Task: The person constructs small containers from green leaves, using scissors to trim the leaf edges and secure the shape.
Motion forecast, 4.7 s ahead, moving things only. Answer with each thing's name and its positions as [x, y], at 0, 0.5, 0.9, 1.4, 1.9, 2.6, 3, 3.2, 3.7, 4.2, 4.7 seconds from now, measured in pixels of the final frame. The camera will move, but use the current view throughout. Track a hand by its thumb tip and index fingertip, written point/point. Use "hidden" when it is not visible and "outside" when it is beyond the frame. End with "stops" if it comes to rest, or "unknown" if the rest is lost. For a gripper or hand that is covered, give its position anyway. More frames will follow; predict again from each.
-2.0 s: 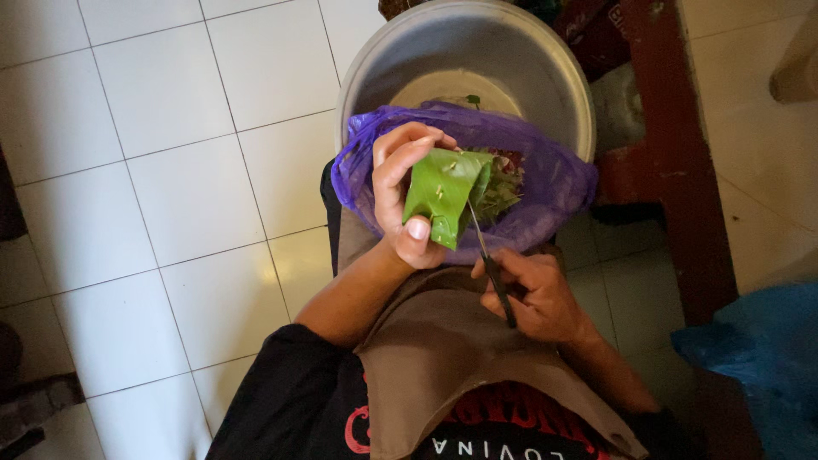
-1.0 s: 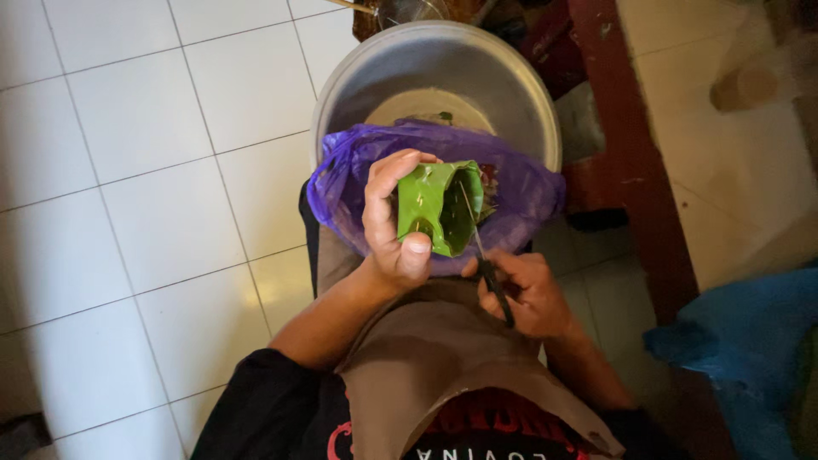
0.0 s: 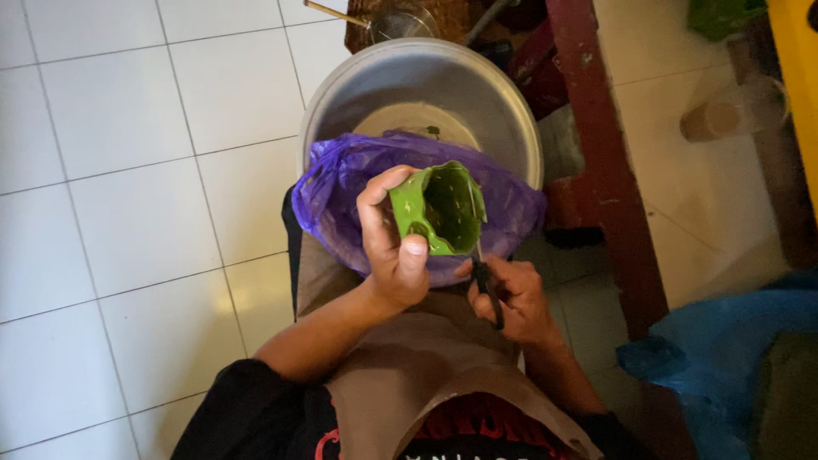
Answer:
green leaf cup: [438, 208] [447, 208] [446, 205] [416, 200] [429, 224] [427, 224] [432, 223] [435, 223] [439, 220] [434, 215] [433, 215]
black-handled scissors: [481, 262] [484, 249] [481, 247] [483, 263] [473, 259] [471, 259] [474, 257] [472, 261] [473, 257] [467, 253] [465, 255]
left hand: [419, 242]/[397, 172] [430, 253]/[406, 183] [426, 244]/[404, 179] [368, 188]/[406, 161] [400, 202]/[428, 176] [395, 196]/[428, 177] [403, 196]/[433, 174] [407, 192]/[436, 171] [410, 188]/[443, 170] [400, 183]/[437, 165] [409, 182]/[437, 165]
right hand: [473, 300]/[462, 277] [464, 281]/[465, 255] [461, 276]/[466, 256] [474, 300]/[477, 271] [472, 303]/[483, 264] [470, 300]/[481, 268] [472, 300]/[480, 267] [470, 300]/[472, 264] [465, 289]/[460, 268] [461, 284]/[461, 267] [460, 285]/[452, 254]

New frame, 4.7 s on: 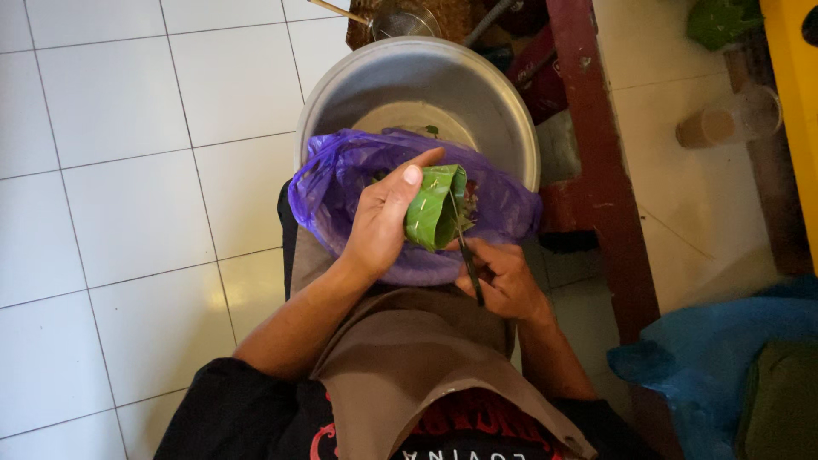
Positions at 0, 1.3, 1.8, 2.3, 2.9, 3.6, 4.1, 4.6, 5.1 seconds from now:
green leaf cup: [436, 206] [444, 203] [429, 211] [424, 224] [431, 222] [429, 222] [433, 222] [433, 220] [443, 215]
black-handled scissors: [464, 248] [473, 234] [479, 243] [475, 261] [468, 257] [469, 261] [465, 260] [461, 258] [469, 249]
left hand: [414, 171]/[441, 156] [394, 191]/[435, 170] [376, 176]/[434, 182] [386, 208]/[417, 185] [405, 218]/[414, 175] [395, 211]/[405, 172] [393, 199]/[422, 186] [383, 191]/[422, 179] [394, 197]/[432, 179]
right hand: [459, 277]/[452, 247] [458, 264]/[459, 239] [461, 277]/[463, 253] [479, 306]/[489, 255] [464, 301]/[483, 271] [466, 301]/[481, 277] [455, 296]/[455, 263] [453, 294]/[443, 263] [457, 286]/[447, 245]

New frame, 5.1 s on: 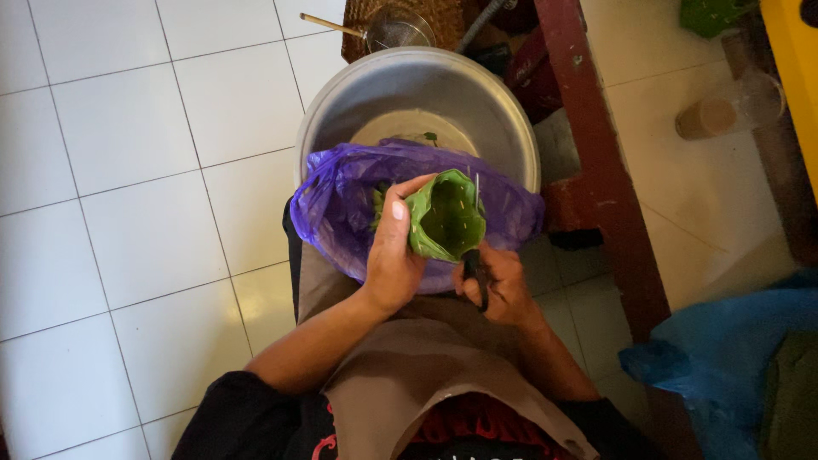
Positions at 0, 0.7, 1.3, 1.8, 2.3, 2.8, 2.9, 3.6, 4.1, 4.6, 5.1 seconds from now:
green leaf cup: [445, 215] [436, 209] [417, 236] [421, 246] [419, 245] [423, 245] [427, 243] [431, 223] [431, 226] [440, 215] [422, 202]
black-handled scissors: [476, 248] [471, 241] [478, 270] [474, 265] [473, 265] [473, 264] [475, 262] [467, 252] [464, 247] [496, 235] [493, 236]
left hand: [395, 200]/[433, 180] [373, 194]/[429, 182] [365, 201]/[414, 200] [380, 211]/[418, 213] [373, 205]/[417, 212] [381, 200]/[422, 211] [387, 200]/[425, 212] [384, 187]/[435, 205] [386, 192]/[439, 205] [437, 231]/[425, 172] [425, 219]/[407, 164]
right hand: [463, 285]/[454, 244] [450, 269]/[454, 249] [478, 312]/[488, 262] [472, 311]/[486, 266] [475, 304]/[494, 283] [478, 307]/[488, 277] [477, 303]/[483, 270] [453, 286]/[457, 254] [447, 275]/[457, 251] [477, 265]/[481, 248] [479, 261]/[484, 243]

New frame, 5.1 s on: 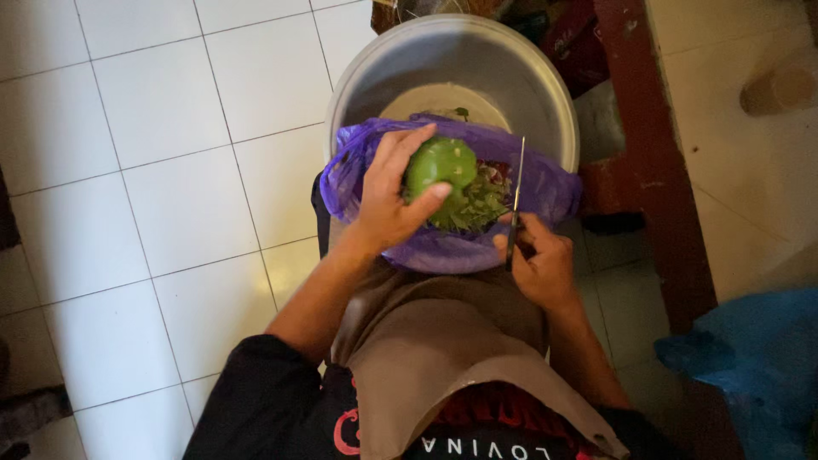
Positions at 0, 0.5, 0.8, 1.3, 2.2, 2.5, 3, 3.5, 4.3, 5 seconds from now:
green leaf cup: [441, 172] [409, 169] [402, 175] [408, 140] [432, 147] [410, 160] [446, 172] [450, 180] stops
black-handled scissors: [515, 211] [541, 205] [566, 197] [658, 219] [520, 240] [472, 248] [499, 235] stops
left hand: [443, 190]/[426, 132] [355, 124]/[428, 141] [355, 119]/[430, 143] [360, 121]/[438, 121] [368, 130]/[421, 107] [364, 157]/[398, 126] [421, 197]/[430, 125] [434, 214]/[436, 135] [435, 209]/[436, 133] [437, 197]/[435, 128]
right hand: [499, 237]/[504, 219] [517, 229]/[521, 215] [542, 221]/[545, 208] [659, 221]/[653, 207] [693, 234]/[658, 227] [473, 290]/[464, 270] [491, 277]/[485, 250] [484, 277]/[483, 252] [492, 275]/[492, 255] [489, 275]/[491, 250]

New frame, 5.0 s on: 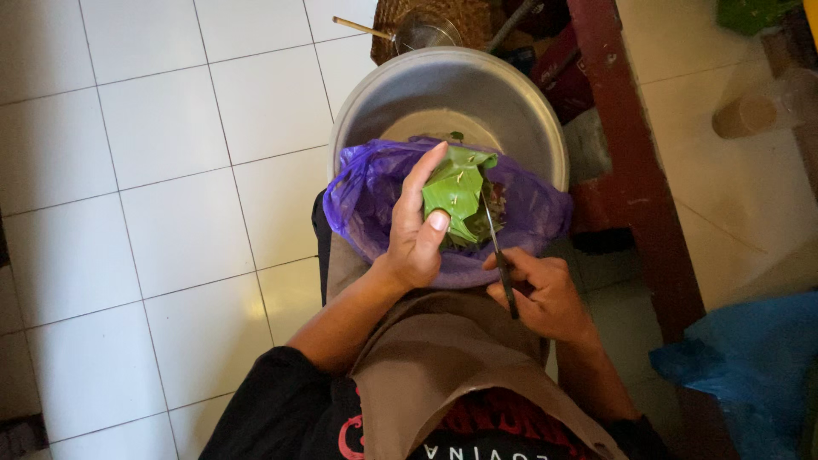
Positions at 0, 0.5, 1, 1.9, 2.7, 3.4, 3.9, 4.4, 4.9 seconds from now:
green leaf cup: [458, 192] [462, 195] [457, 196] [455, 195] [461, 193] [469, 205] [434, 199] [432, 224] [436, 225]
black-handled scissors: [498, 254] [500, 249] [495, 245] [495, 241] [497, 236] [499, 244] [507, 243] [488, 256] [485, 255]
left hand: [443, 212]/[439, 149] [446, 215]/[447, 158] [440, 215]/[440, 161] [433, 220]/[431, 165] [437, 223]/[432, 168] [436, 236]/[436, 175] [373, 193]/[425, 167] [399, 231]/[430, 187] [406, 227]/[435, 191]
right hand: [488, 288]/[490, 265] [493, 282]/[487, 265] [498, 285]/[472, 254] [497, 281]/[468, 247] [486, 277]/[476, 252] [476, 275]/[481, 255] [489, 273]/[489, 253] [479, 306]/[494, 256] [476, 302]/[494, 261]

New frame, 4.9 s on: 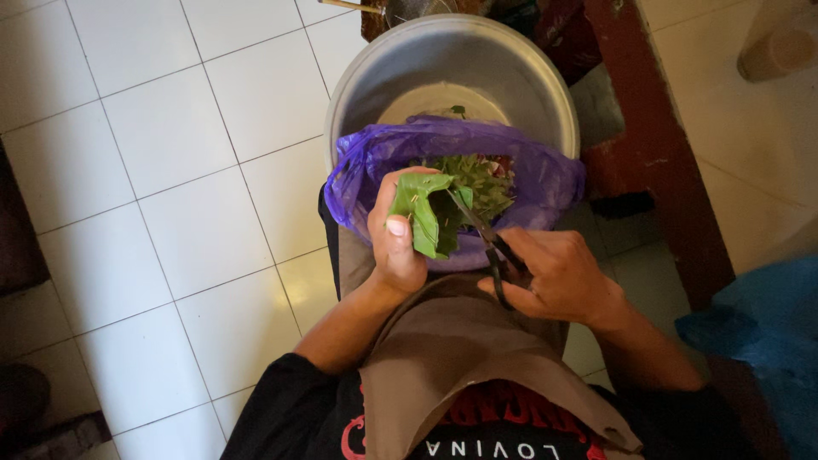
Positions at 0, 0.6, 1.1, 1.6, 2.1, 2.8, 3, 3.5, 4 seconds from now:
green leaf cup: [429, 212] [428, 209] [448, 202] [441, 202] [448, 203] [442, 196] [432, 199] [431, 224] [435, 229]
black-handled scissors: [488, 236] [490, 237] [491, 234] [485, 233] [490, 224] [505, 229] [521, 231] [502, 245] [492, 242]
left hand: [394, 219]/[429, 174] [384, 208]/[425, 173] [407, 188]/[433, 150] [403, 188]/[430, 153] [391, 197]/[426, 160] [381, 188]/[429, 158] [381, 175]/[432, 157] [391, 203]/[437, 180] [391, 220]/[437, 188]
right hand: [482, 286]/[498, 243] [485, 281]/[496, 242] [487, 280]/[480, 244] [481, 279]/[474, 243] [476, 273]/[471, 241] [479, 270]/[483, 240] [498, 272]/[505, 240] [504, 292]/[514, 243] [494, 291]/[510, 244]

